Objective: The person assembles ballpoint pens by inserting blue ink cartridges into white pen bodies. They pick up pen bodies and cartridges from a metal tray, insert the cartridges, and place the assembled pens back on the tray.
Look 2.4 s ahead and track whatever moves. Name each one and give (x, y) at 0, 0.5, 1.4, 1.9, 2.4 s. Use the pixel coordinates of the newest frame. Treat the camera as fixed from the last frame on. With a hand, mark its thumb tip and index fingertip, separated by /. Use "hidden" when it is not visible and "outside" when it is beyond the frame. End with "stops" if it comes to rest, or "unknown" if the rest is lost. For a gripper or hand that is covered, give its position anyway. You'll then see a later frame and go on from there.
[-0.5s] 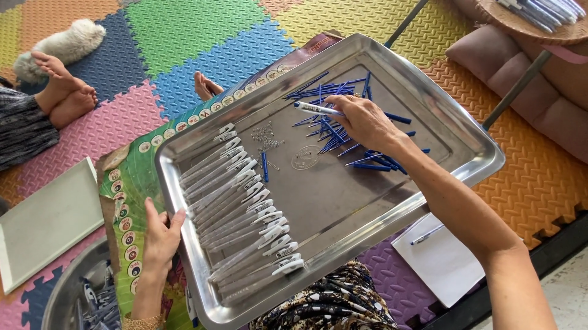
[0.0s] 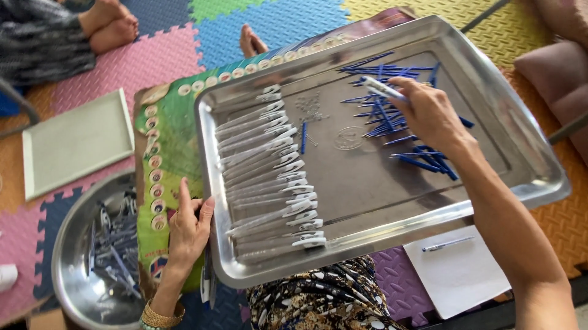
white and blue ballpoint pen: (390, 93) (393, 91) (330, 124) (361, 132) (367, 122)
white and blue ballpoint pen: (206, 278) (193, 273) (276, 176) (288, 176) (284, 173)
left hand: (210, 200)/(182, 177) (198, 256)/(190, 234) (279, 193)/(277, 193) (306, 183)/(305, 153) (304, 172)/(301, 148)
right hand: (392, 100)/(390, 79) (389, 97)/(389, 80) (312, 133)/(296, 144) (319, 142)/(307, 146) (307, 157)/(309, 147)

